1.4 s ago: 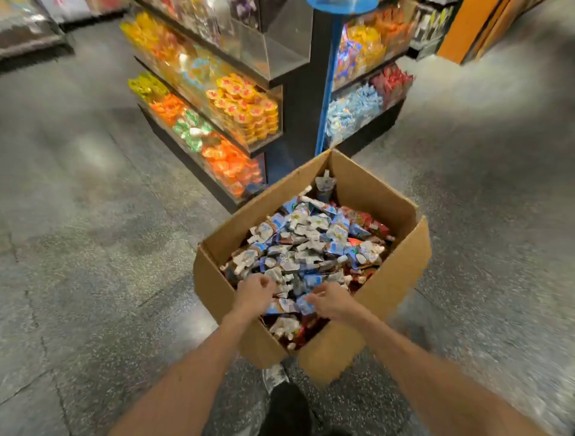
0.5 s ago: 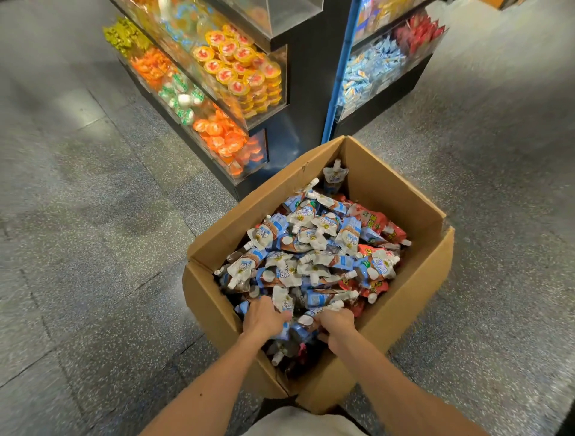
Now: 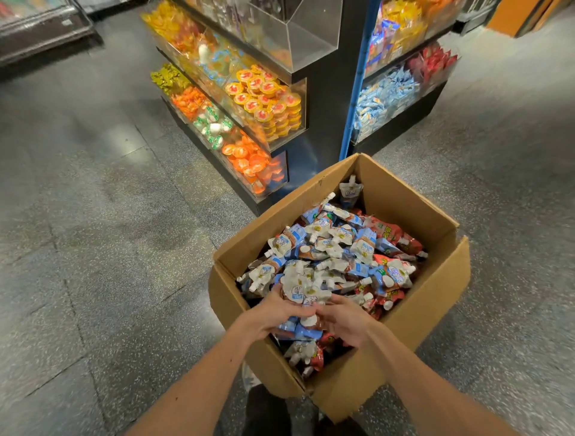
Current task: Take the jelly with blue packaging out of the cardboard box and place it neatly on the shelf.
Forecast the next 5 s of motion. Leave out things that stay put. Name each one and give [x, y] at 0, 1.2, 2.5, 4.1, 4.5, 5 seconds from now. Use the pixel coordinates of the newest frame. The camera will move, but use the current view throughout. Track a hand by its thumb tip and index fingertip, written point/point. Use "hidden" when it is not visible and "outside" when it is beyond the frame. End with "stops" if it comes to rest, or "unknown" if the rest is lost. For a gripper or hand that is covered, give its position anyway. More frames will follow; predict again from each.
bunch of blue jelly pouches: [296, 301] [208, 172] outside outside outside outside
blue and white jelly pouch: [310, 325] [261, 186] [232, 1] [282, 37] [282, 35] [277, 22]
left hand: [323, 315]/[297, 291] [206, 186]/[208, 175] outside outside outside outside
right hand: [312, 305]/[308, 305] [249, 174]/[253, 182] outside [270, 24]/[287, 27] [272, 24]/[284, 25] outside

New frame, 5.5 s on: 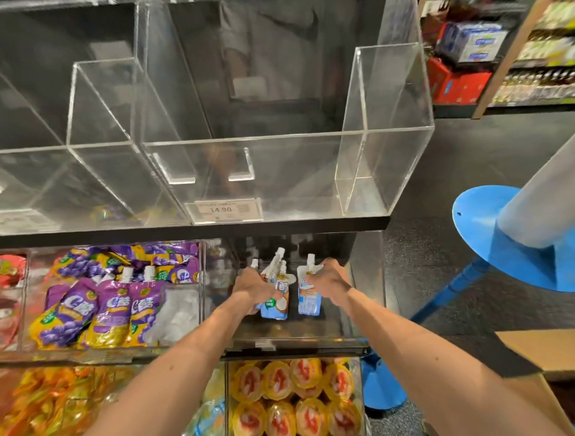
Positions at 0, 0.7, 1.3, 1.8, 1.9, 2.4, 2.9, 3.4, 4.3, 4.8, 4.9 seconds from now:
bunch of blue jelly pouches: [274, 289] [270, 286] [306, 273] [323, 282] [322, 284] [316, 287] stops
left hand: [284, 296]/[263, 288] [270, 280]/[260, 278] [314, 265]/[307, 277] [324, 290]/[314, 283] [320, 291]/[312, 285] [290, 268]/[299, 271] outside outside outside outside outside
right hand: [305, 278]/[314, 276] [290, 287]/[311, 276] [311, 256]/[318, 270] [336, 286]/[343, 275] [333, 290]/[339, 278] [309, 288]/[310, 263] outside outside outside outside outside

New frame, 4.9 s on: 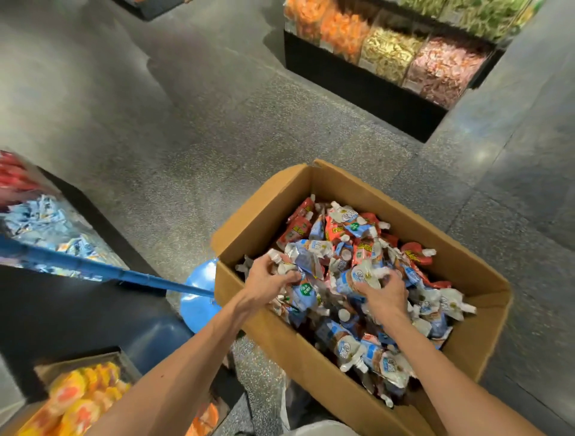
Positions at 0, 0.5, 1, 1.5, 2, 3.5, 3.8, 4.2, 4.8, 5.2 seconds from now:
bunch of blue jelly pouches: [301, 280] [100, 400] outside outside outside outside outside outside outside outside
blue and white jelly pouch: [359, 279] [214, 309] outside outside outside hidden outside outside outside outside
left hand: [301, 275]/[291, 266] [96, 393]/[79, 377] outside outside outside outside outside outside outside outside
right hand: [355, 280]/[376, 273] [201, 300]/[193, 311] outside outside outside outside outside outside outside outside

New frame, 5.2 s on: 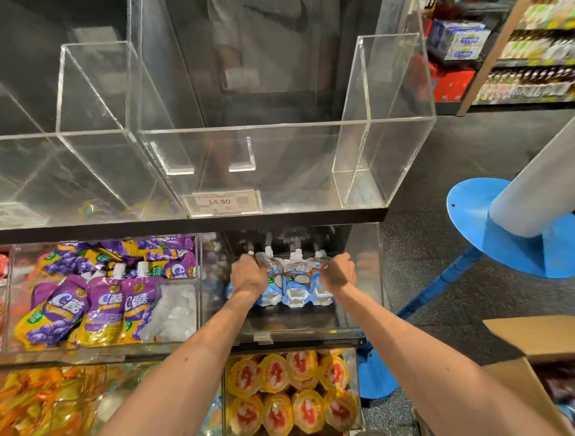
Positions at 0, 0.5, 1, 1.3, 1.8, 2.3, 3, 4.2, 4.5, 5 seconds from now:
bunch of blue jelly pouches: [268, 277] [266, 283] [251, 283] stops
bunch of blue jelly pouches: hidden hidden hidden hidden outside outside outside outside [272, 369] [253, 310]
bunch of blue jelly pouches: hidden hidden hidden hidden outside outside outside outside [389, 432] [316, 268]
left hand: [265, 261]/[258, 270] [271, 259]/[261, 257] outside/[571, 366] outside outside outside outside outside/[294, 433] [273, 361]/[290, 329] [225, 303]/[238, 286]
right hand: [331, 264]/[342, 260] [317, 269]/[322, 260] [562, 424]/outside outside outside outside outside outside/[424, 427] [366, 345]/[367, 357] [311, 250]/[290, 253]

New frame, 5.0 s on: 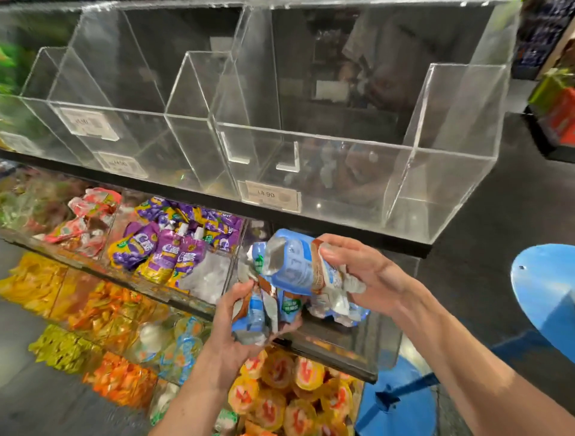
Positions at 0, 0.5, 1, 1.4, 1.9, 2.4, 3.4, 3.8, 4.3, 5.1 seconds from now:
bunch of blue jelly pouches: [265, 297] [188, 261] [189, 261] [200, 267] [248, 267] [268, 270] [287, 270] [271, 256] [264, 260] [265, 261]
bunch of blue jelly pouches: [304, 267] [289, 296] [262, 308] [261, 309] [270, 311] stops
left hand: [240, 279]/[261, 271] [158, 265]/[191, 254] [165, 264]/[202, 252] [195, 261]/[215, 256] [260, 264]/[265, 264] [281, 280]/[279, 250] [282, 283]/[286, 255] [270, 263]/[264, 242] [263, 270]/[259, 246] [265, 271]/[260, 249]
right hand: [318, 256]/[304, 254] [299, 293]/[299, 292] [268, 302]/[271, 299] [267, 311]/[275, 313] [293, 251]/[292, 258] [340, 261]/[327, 266] [347, 287]/[337, 291] [275, 302]/[277, 290] [283, 316]/[295, 322] [284, 318]/[289, 303]

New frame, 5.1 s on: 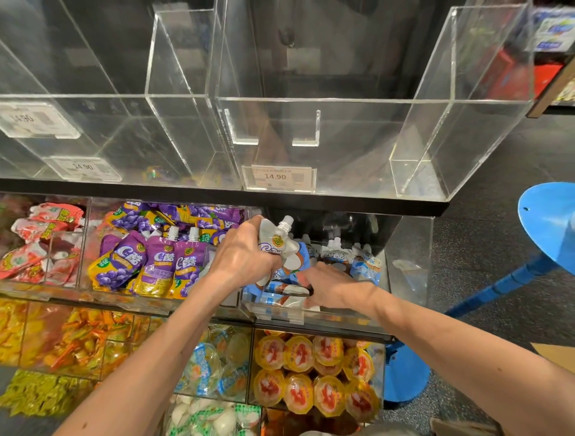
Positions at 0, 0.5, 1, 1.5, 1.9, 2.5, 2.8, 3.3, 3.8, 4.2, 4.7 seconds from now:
bunch of blue jelly pouches: [280, 249] [326, 264] [321, 262] [331, 271] [333, 289] [335, 304] [340, 303] [340, 303] hidden hidden hidden
left hand: [283, 260]/[273, 238] [333, 282]/[330, 257] [338, 271]/[324, 253] [341, 274]/[332, 256] [348, 266]/[332, 238] [338, 307]/[348, 279] [351, 276]/[351, 270] outside outside outside outside
right hand: [304, 303]/[304, 286] [341, 290]/[339, 263] [377, 286]/[375, 284] [365, 292]/[364, 283] [368, 294]/[372, 275] [368, 304]/[366, 297] [356, 280]/[357, 273] outside outside outside outside

